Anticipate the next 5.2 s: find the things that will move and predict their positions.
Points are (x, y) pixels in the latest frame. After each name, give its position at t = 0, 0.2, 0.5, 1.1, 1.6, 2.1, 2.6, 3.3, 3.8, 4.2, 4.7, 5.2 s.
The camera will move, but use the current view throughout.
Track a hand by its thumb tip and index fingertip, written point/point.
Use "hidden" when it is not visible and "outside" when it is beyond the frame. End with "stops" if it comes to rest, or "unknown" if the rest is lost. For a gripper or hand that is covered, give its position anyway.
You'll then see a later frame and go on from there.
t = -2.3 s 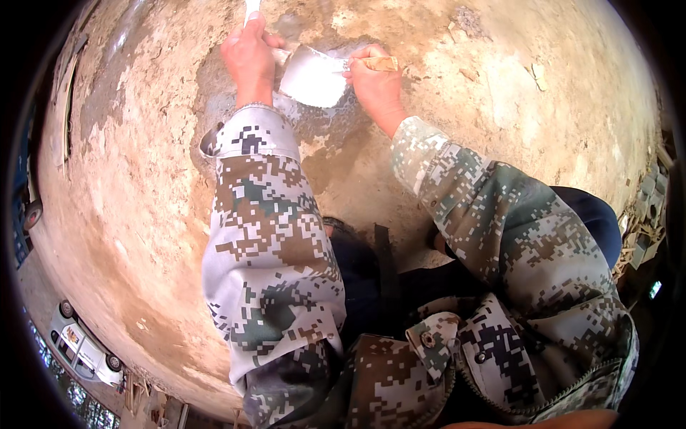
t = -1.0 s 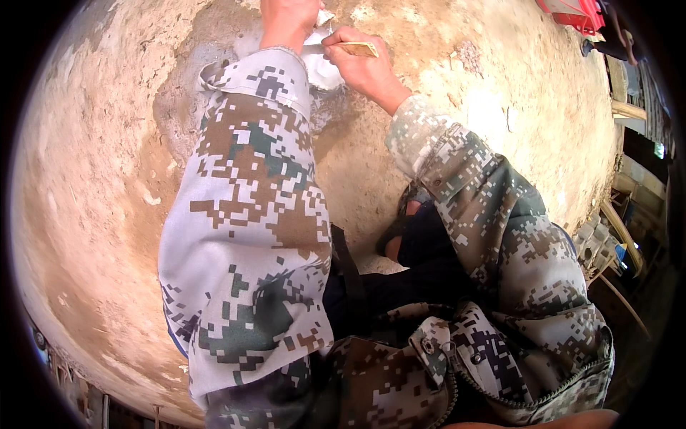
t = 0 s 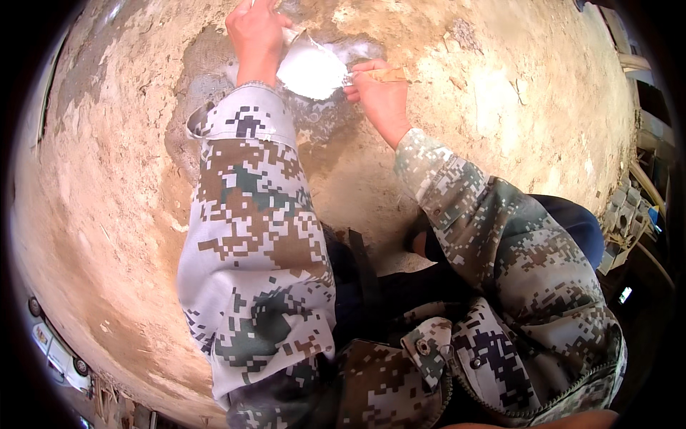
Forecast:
metal scoop with wooden handle: (311, 68) (305, 67) (301, 67) (303, 70) (305, 72) (305, 75) (308, 71) (288, 63) stops
paintbrush with bare wooden handle: (367, 76) (364, 66) (351, 65) (343, 89) (354, 80) (363, 65) (361, 55) (344, 46) (329, 76) (331, 75) (341, 64) (334, 60)
white paint-coated brush: hidden outside outside outside outside outside outside (283, 78) (292, 78) (296, 75) (293, 72) (284, 67)
left hand: outside/(277, 6) outside/(279, 4) outside/(277, 3) outside/(276, 9) outside/(277, 6) (270, 1)/(281, 19) (279, 7)/(272, 14) (288, 98)/(284, 110) (284, 84)/(291, 92) (291, 82)/(300, 90) (294, 84)/(306, 89) (275, 85)/(287, 90)
right hand: (356, 74)/(353, 71) (350, 57)/(347, 56) (339, 58)/(337, 55) (332, 83)/(326, 80) (343, 83)/(336, 80) (354, 71)/(346, 70) (352, 57)/(347, 55) (338, 46)/(332, 47) (320, 71)/(316, 65) (323, 70)/(318, 64) (336, 68)/(332, 61) (328, 62)/(324, 59)

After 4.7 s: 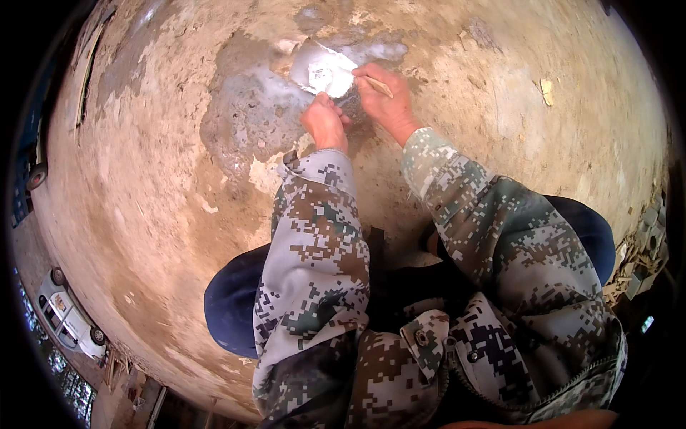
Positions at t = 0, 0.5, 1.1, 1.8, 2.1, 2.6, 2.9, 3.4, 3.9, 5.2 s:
paintbrush with bare wooden handle: (366, 79) (359, 75) (337, 81) (349, 85) (360, 70) (349, 70) (340, 90) (350, 78) (351, 74) (324, 85)
white paint-coated brush: (320, 82) (312, 79) (310, 84) (320, 81) (316, 81) (317, 84) (322, 88) (329, 93) (328, 92) hidden
left hand: (322, 94)/(334, 98) (305, 95)/(316, 101) (312, 90)/(322, 94) (324, 93)/(332, 103) (322, 92)/(316, 105) (318, 90)/(322, 94) (329, 87)/(343, 81) (337, 97)/(339, 102) (331, 90)/(337, 99) (330, 90)/(337, 95)
right hand: (360, 83)/(357, 77) (353, 77)/(349, 74) (330, 81)/(325, 78) (342, 81)/(339, 75) (353, 70)/(350, 65) (340, 73)/(337, 67) (334, 93)/(330, 87) (342, 83)/(338, 76) (341, 80)/(337, 72) (326, 96)/(322, 83)

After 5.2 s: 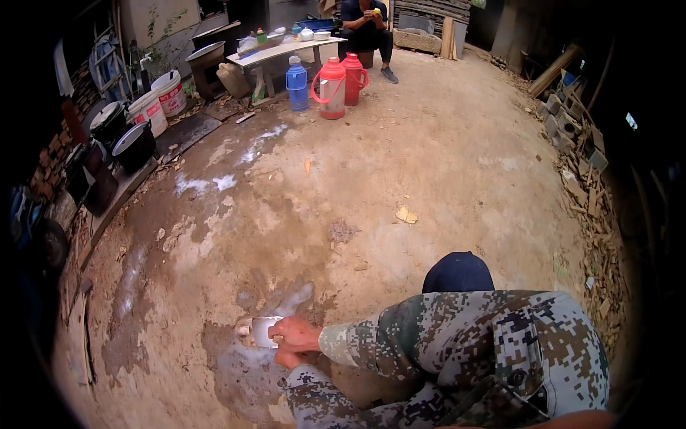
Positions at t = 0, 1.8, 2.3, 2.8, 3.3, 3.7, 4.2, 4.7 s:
paintbrush with bare wooden handle: (275, 338) (275, 325) (274, 315) (274, 330) (277, 310) (281, 307) (282, 318) (275, 315)
left hand: (286, 335)/(292, 336) (280, 338)/(290, 337) (278, 341)/(287, 340) (277, 340)/(285, 340) (275, 346)/(281, 345) (274, 346)/(270, 348) (275, 338)/(273, 343) (268, 342)/(281, 346)
right hand: (281, 344)/(273, 337) (276, 329)/(271, 327) (272, 324)/(269, 322) (272, 329)/(268, 327) (274, 315)/(273, 315) (276, 310)/(275, 309) (278, 323)/(275, 322) (274, 320)/(271, 319)

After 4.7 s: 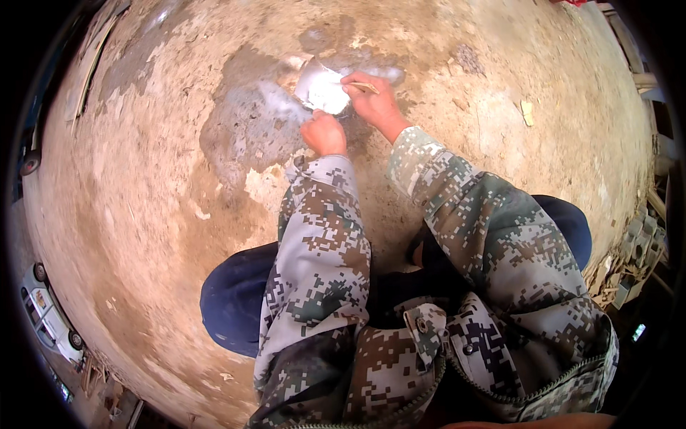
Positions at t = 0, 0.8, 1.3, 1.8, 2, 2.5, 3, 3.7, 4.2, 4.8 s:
paintbrush with bare wooden handle: (352, 85) (346, 98) (339, 100) (340, 96) (339, 103) (330, 65) (349, 77) (340, 88) hidden hidden
left hand: (315, 109)/(324, 121) (322, 109)/(330, 114) (328, 108)/(337, 119) (317, 112)/(325, 116) stops
right hand: (347, 89)/(344, 85) (336, 98)/(334, 92) (348, 96)/(346, 89) (338, 98)/(336, 93) (339, 107)/(336, 99) (341, 70)/(337, 67) (366, 87)/(370, 86) (353, 103)/(354, 99) (354, 107)/(354, 99) (352, 110)/(351, 103)

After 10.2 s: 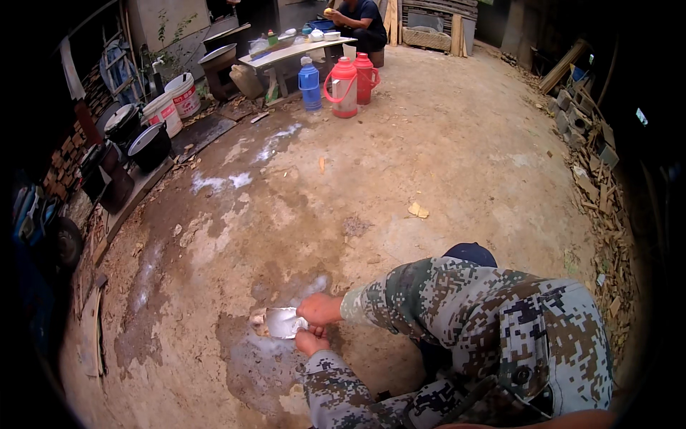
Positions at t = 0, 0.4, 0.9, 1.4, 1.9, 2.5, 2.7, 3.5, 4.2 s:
right hand: (308, 321)/(308, 319) (312, 323)/(309, 320) (308, 322)/(302, 317) (313, 325)/(305, 318) (314, 330)/(313, 322) (317, 326)/(309, 317) (316, 328)/(308, 320) (317, 319)/(312, 315) (319, 312)/(316, 309)

